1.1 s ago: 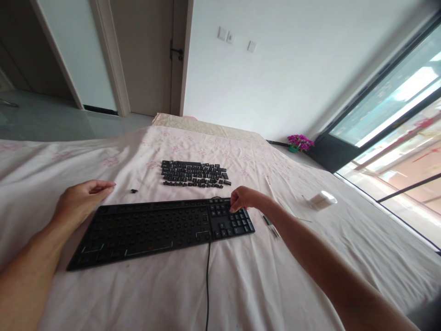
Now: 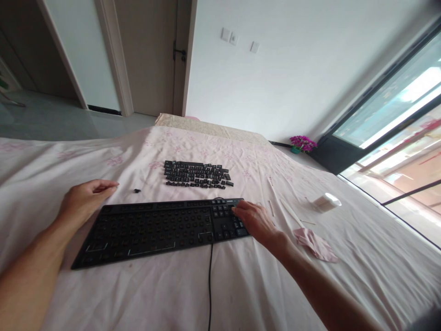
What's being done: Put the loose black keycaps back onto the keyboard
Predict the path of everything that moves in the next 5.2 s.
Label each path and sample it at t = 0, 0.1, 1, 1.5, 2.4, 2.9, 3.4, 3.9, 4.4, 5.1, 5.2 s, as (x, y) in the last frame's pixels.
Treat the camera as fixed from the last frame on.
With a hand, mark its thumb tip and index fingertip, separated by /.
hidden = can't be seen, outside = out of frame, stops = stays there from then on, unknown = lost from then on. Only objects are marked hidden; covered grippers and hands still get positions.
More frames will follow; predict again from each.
right hand: (237, 212)/(236, 218) (237, 212)/(235, 217) (237, 213)/(236, 217) (236, 211)/(238, 217) (236, 211)/(239, 216) (243, 222)/(231, 211) (243, 221)/(231, 213) (246, 218)/(232, 210) (236, 211)/(234, 212) stops

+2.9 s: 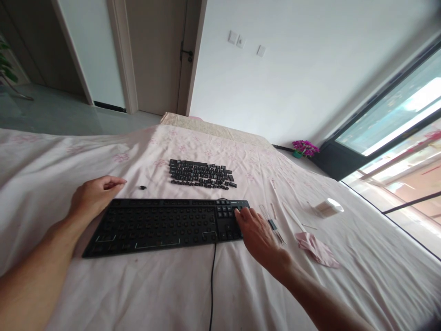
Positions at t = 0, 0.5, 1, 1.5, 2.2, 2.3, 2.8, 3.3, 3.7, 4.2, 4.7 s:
left hand: (123, 186)/(121, 183) (123, 186)/(122, 184) (122, 186)/(122, 183) (123, 186)/(122, 183) (124, 186)/(122, 183) (124, 186)/(122, 183) (124, 186)/(122, 183) (123, 186)/(121, 183) (123, 186)/(121, 183) (123, 186)/(121, 183) (134, 184)/(136, 182)
right hand: (247, 224)/(235, 212) (247, 222)/(235, 214) (250, 219)/(236, 211) (240, 212)/(238, 213) (241, 213)/(237, 212) (241, 213)/(236, 213) (239, 214)/(239, 218) (243, 216)/(239, 219) (246, 225)/(234, 213) (251, 225)/(238, 215) (248, 222)/(234, 215)

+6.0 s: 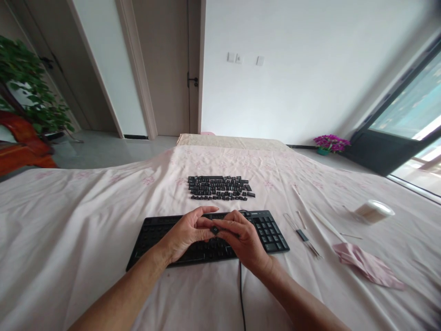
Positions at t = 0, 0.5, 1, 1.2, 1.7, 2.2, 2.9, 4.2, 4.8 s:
black keycap: (215, 230) (217, 232) (218, 230) (218, 229) (219, 226) (219, 226) (223, 229) (257, 218) (257, 219)
left hand: (216, 233)/(217, 210) (216, 233)/(219, 215) (218, 230)/(217, 215) (217, 226)/(217, 216) (219, 229)/(215, 219) (217, 225)/(216, 217) (222, 231)/(219, 221) (155, 202)/(152, 198) (156, 202)/(153, 199)
right hand: (221, 231)/(214, 221) (221, 234)/(215, 227) (221, 232)/(216, 222) (223, 232)/(215, 224) (221, 231)/(219, 222) (223, 229)/(217, 221) (226, 234)/(219, 227) (259, 219)/(257, 221) (259, 220)/(257, 223)

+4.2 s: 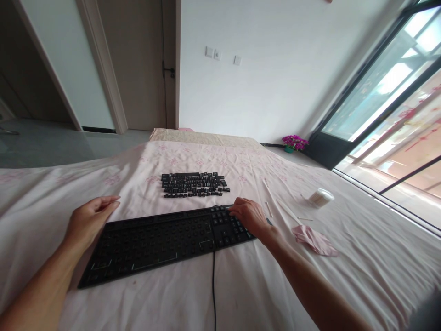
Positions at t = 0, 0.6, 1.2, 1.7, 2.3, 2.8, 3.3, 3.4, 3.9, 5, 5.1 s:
black keyboard: (174, 240) (174, 240) (174, 240) (174, 240) (185, 234) (196, 227) stops
left hand: (119, 203)/(116, 199) (120, 204)/(118, 200) (121, 204)/(118, 200) (122, 205)/(119, 201) (133, 219)/(139, 206) (116, 220)/(120, 210) (131, 227)/(132, 213) (132, 223)/(134, 209) (132, 218)/(137, 208) (126, 212)/(132, 205) (128, 214)/(133, 205)
right hand: (231, 212)/(230, 214) (231, 213)/(230, 216) (240, 224)/(226, 213) (242, 221)/(226, 212) (234, 208)/(232, 198) (240, 192)/(236, 188) (234, 187)/(233, 183) (234, 188)/(234, 184) (198, 191)/(194, 191) (143, 203)/(142, 202) (139, 207)/(137, 206)

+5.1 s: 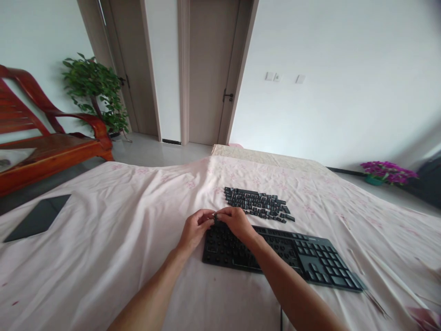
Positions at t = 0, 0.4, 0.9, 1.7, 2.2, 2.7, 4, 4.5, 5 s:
left hand: (213, 220)/(214, 213) (215, 222)/(214, 216) (213, 218)/(215, 213) (213, 217)/(215, 215) (214, 219)/(212, 216) (213, 216)/(211, 208) (196, 215)/(199, 211) stops
right hand: (218, 215)/(214, 214) (217, 218)/(214, 214) (218, 218)/(213, 212) (219, 219)/(214, 213) (218, 221)/(211, 213) (218, 221)/(212, 214) (217, 218)/(215, 218) (213, 220)/(211, 219) (214, 224)/(212, 227)

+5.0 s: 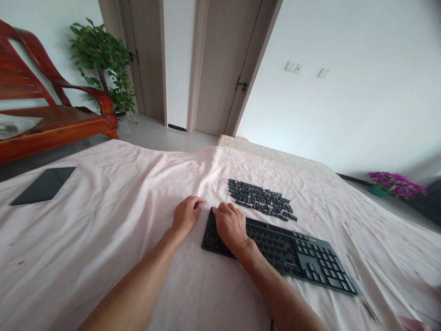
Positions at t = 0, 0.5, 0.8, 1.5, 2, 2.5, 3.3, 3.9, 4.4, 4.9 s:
black keycap: hidden hidden hidden hidden hidden hidden hidden (237, 202) (229, 206) (229, 205)
right hand: (217, 213)/(215, 216) (220, 218)/(214, 215) (217, 211)/(215, 214) (217, 214)/(214, 217) (218, 218)/(214, 218) (220, 217)/(214, 216) (238, 203)/(235, 201) (240, 201)/(239, 203) (230, 205)/(229, 205) (230, 205)/(228, 204)

